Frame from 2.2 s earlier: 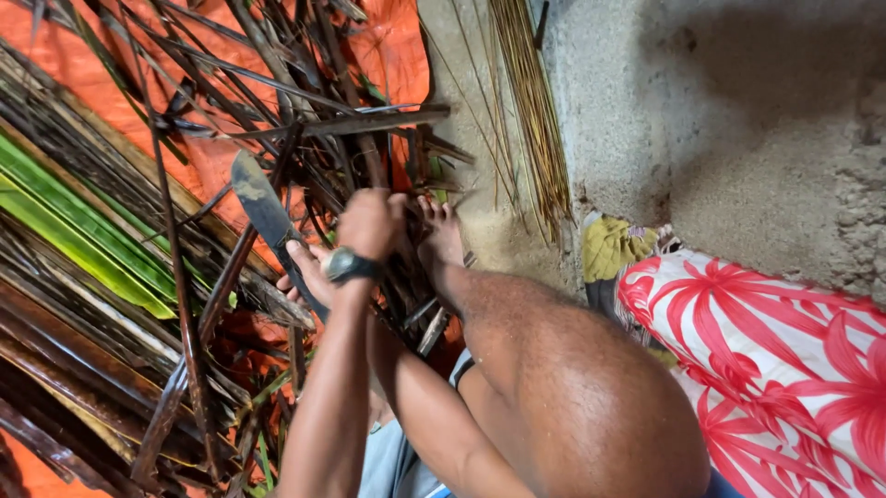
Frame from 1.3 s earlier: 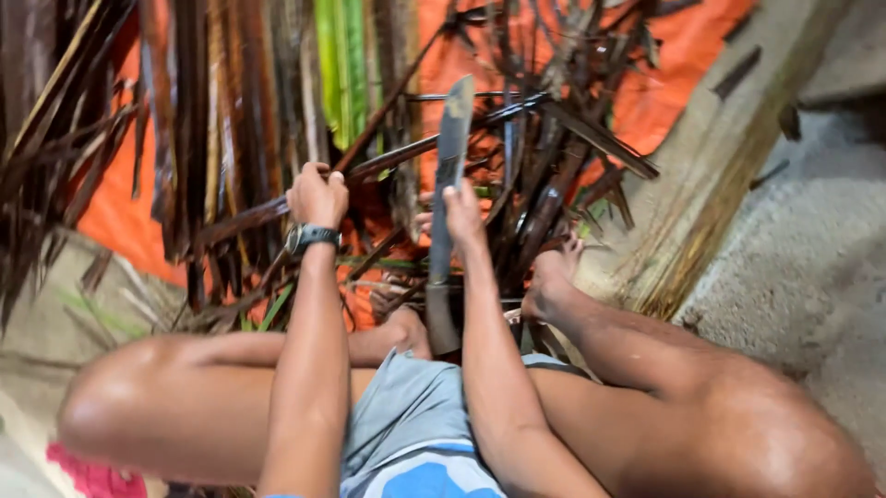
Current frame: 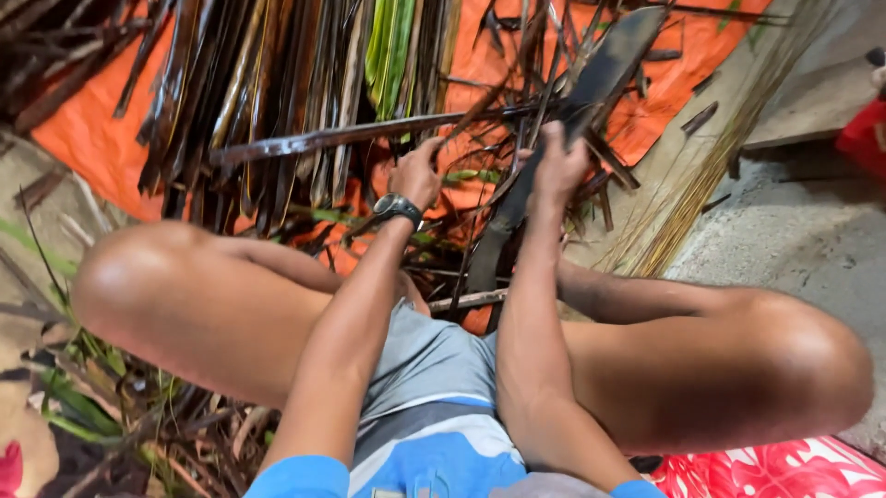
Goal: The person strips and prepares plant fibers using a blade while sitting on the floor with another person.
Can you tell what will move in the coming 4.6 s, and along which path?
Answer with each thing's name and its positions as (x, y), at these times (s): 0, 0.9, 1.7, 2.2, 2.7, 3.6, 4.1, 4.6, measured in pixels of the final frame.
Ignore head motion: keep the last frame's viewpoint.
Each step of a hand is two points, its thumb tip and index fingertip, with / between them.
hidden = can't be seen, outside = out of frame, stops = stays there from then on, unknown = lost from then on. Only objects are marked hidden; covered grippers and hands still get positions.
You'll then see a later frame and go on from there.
machete with dark blade: (554, 145) (581, 142) (573, 132) (540, 156) (536, 146) (464, 122) (459, 124) (471, 121)
brown-green palm leaflet with thin midrib: hidden (353, 93) (353, 93) (374, 55) (337, 7) (527, 52) (518, 39) (592, 58)
long glossy dark brown leaf strip: (388, 129) (409, 162) (439, 214) stops
left hand: (432, 171)/(451, 152) (389, 172)/(391, 172) (346, 167)/(333, 146) (380, 119)/(389, 114) (357, 46)/(358, 25) (439, 116)/(453, 130) (443, 119)/(440, 145) (438, 132)/(457, 111)
right hand: (541, 123)/(545, 133) (594, 118)/(584, 120) (573, 118)/(576, 116) (558, 124)/(556, 124) (549, 125)/(534, 118) (474, 133)/(473, 92) (478, 166)/(465, 117) (482, 130)/(471, 114)

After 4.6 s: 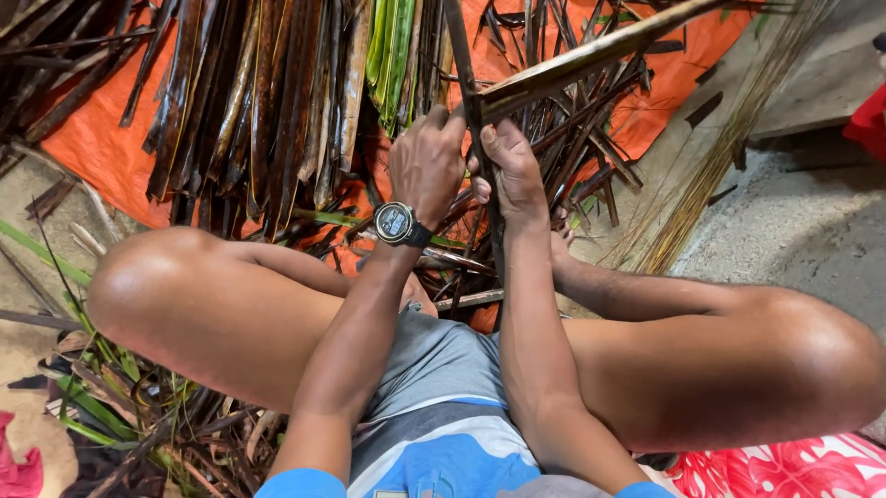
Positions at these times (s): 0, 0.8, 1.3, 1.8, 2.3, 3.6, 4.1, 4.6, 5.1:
machete with dark blade: (475, 122) (556, 138) (466, 131) (456, 130) (514, 137) (501, 154) (546, 139) (464, 129) (552, 151)
brown-green palm leaflet with thin midrib: (595, 55) (588, 98) (574, 63) (587, 63) (586, 69) (589, 86) (590, 90) (592, 64) (581, 102)
left hand: (443, 133)/(461, 112) (404, 134)/(428, 117) (422, 131)/(441, 125) (438, 123)/(446, 129) (427, 143)/(439, 134) (415, 136)/(446, 111) (393, 133)/(437, 100) (423, 129)/(453, 101) (402, 149)/(429, 130)
right hand: (486, 130)/(475, 114) (550, 118)/(557, 104) (475, 137)/(475, 126) (466, 151)/(461, 120) (512, 139)/(513, 113) (500, 134)/(502, 105) (558, 130)/(569, 103) (475, 154)/(477, 108) (573, 119)/(570, 102)

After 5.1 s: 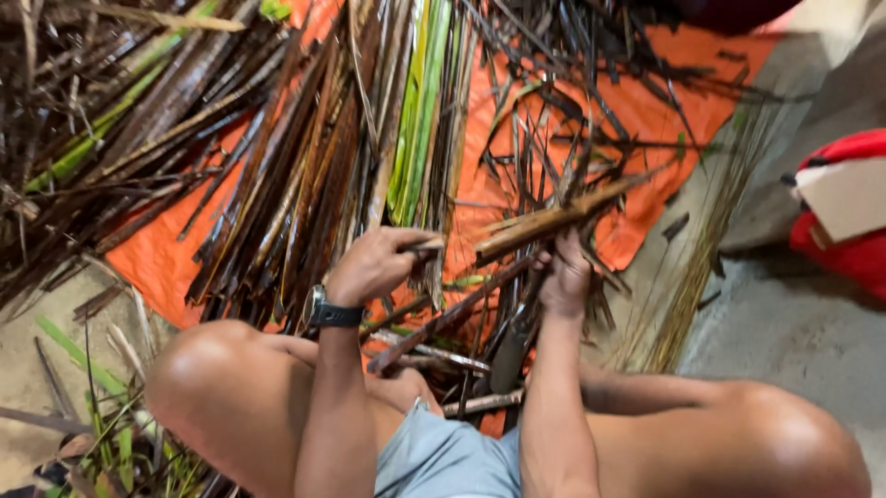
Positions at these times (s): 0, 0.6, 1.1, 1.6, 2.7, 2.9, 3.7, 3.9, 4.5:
machete with dark blade: (545, 256) (543, 262) (472, 256) (527, 269) (531, 241) (518, 236) (513, 244) (558, 243) (490, 233)
brown-green palm leaflet with thin midrib: (561, 217) (590, 205) (534, 148) (546, 216) (534, 220) (519, 222) (540, 216) (564, 232) (534, 232)
left hand: (420, 253)/(442, 238) (441, 248)/(444, 246) (449, 242)/(452, 248) (449, 248)/(450, 243) (426, 261)/(423, 269) (445, 257)/(437, 260) (462, 247)/(467, 244) (442, 249)/(448, 245) (448, 241)/(458, 236)
right hand: (561, 230)/(557, 217) (553, 233)/(556, 212) (476, 267)/(475, 238) (542, 252)/(542, 241) (539, 239)/(549, 209) (521, 241)/(532, 211) (510, 256)/(524, 220) (553, 248)/(571, 217) (500, 266)/(510, 245)

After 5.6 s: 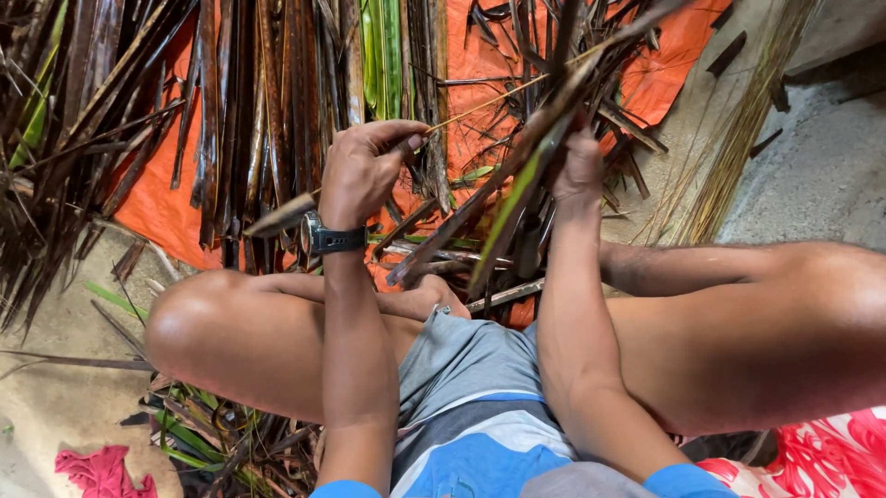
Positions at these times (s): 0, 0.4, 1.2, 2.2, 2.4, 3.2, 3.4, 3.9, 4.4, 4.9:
machete with dark blade: (550, 111) (497, 130) (453, 132) (445, 151) (461, 142) (517, 133) (490, 141) (523, 150) (521, 138) (462, 141)
brown-green palm leaflet with thin midrib: (554, 104) (538, 111) (486, 118) (551, 75) (545, 71) (541, 82) (508, 80) (502, 144) (497, 127) (473, 127)
left hand: (414, 136)/(428, 127) (416, 137)/(431, 128) (415, 135)/(428, 134) (419, 151)/(430, 151) (416, 152)/(429, 152) (447, 134)/(449, 126) (463, 126)/(466, 120) (439, 145)/(446, 145) (433, 148)/(443, 142) (439, 130)/(441, 116)
right hand: (542, 127)/(548, 103) (513, 140)/(512, 108) (461, 163)/(467, 136) (456, 160)/(465, 133) (472, 158)/(471, 125) (524, 137)/(536, 90) (491, 151)/(497, 101) (526, 136)/(532, 94) (522, 128)/(527, 89) (467, 156)/(464, 111)

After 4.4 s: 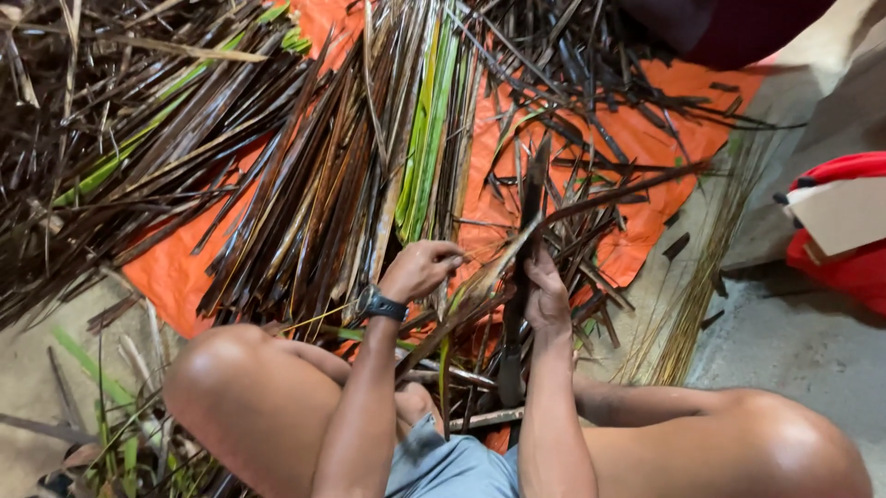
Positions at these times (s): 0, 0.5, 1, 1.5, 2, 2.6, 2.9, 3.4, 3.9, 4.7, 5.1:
machete with dark blade: (523, 270) (477, 263) (525, 264) (562, 257) (496, 268) (557, 256) (554, 258) (537, 257) (553, 278) (474, 255) (482, 260)
brown-green palm leaflet with thin midrib: (509, 256) (490, 253) (493, 246) (494, 242) (501, 257) (490, 253) (479, 257) (484, 254) (447, 246) (447, 248) (458, 248)
left hand: (456, 262)/(464, 259) (463, 249)/(467, 240) (462, 254)/(467, 248) (432, 256)/(439, 253) (463, 256)/(472, 249) (435, 262)/(446, 259) (433, 261)/(443, 255) (436, 256)/(442, 261) (390, 258)/(393, 264) (446, 237)/(451, 248) (461, 245)/(464, 257)
right hand: (525, 263)/(532, 235) (479, 275)/(481, 241) (521, 262)/(527, 243) (565, 255)/(578, 228) (509, 260)/(501, 253) (559, 253)/(557, 241) (552, 258)/(569, 236) (540, 257)/(546, 235) (570, 250)/(582, 232) (485, 267)/(485, 222) (487, 273)/(483, 233)

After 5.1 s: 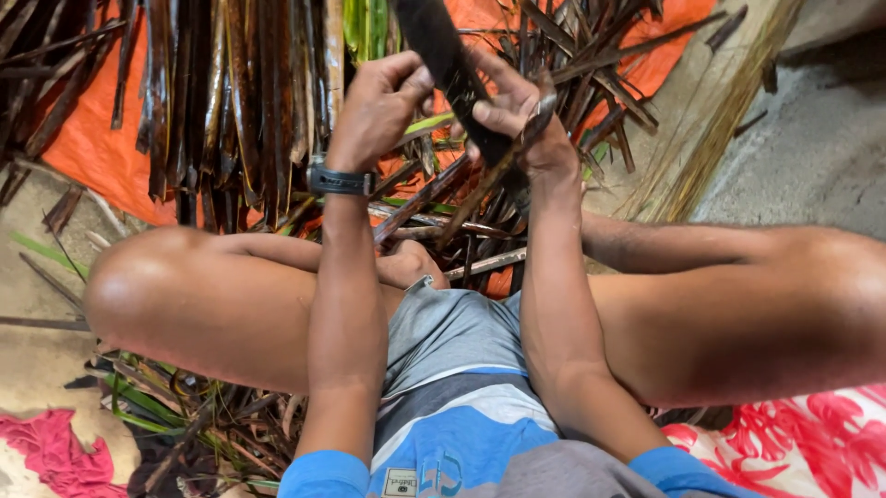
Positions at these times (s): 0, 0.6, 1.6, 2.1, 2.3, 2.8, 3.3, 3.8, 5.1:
machete with dark blade: (464, 94) (556, 93) (542, 85) (575, 78) (463, 74) (534, 62) (568, 66) (562, 71) (488, 125)
brown-green palm leaflet with thin midrib: (429, 80) (422, 93) (431, 64) (392, 45) (437, 51) (452, 55) (390, 37) (399, 113) (163, 22)
left hand: (432, 75)/(439, 93) (400, 97)/(410, 109) (412, 75)/(426, 67) (380, 68)/(392, 57) (424, 67)/(435, 51) (432, 67)/(445, 51) (377, 52)/(379, 36) (421, 107)/(418, 106) (203, 22)/(251, 11)
right hand: (473, 114)/(463, 51) (569, 58)/outside (542, 74)/(557, 11) (598, 48)/(622, 1) (475, 99)/(478, 32) (531, 73)/(543, 4) (563, 73)/outside (550, 69)/(569, 16) (479, 106)/(461, 82)

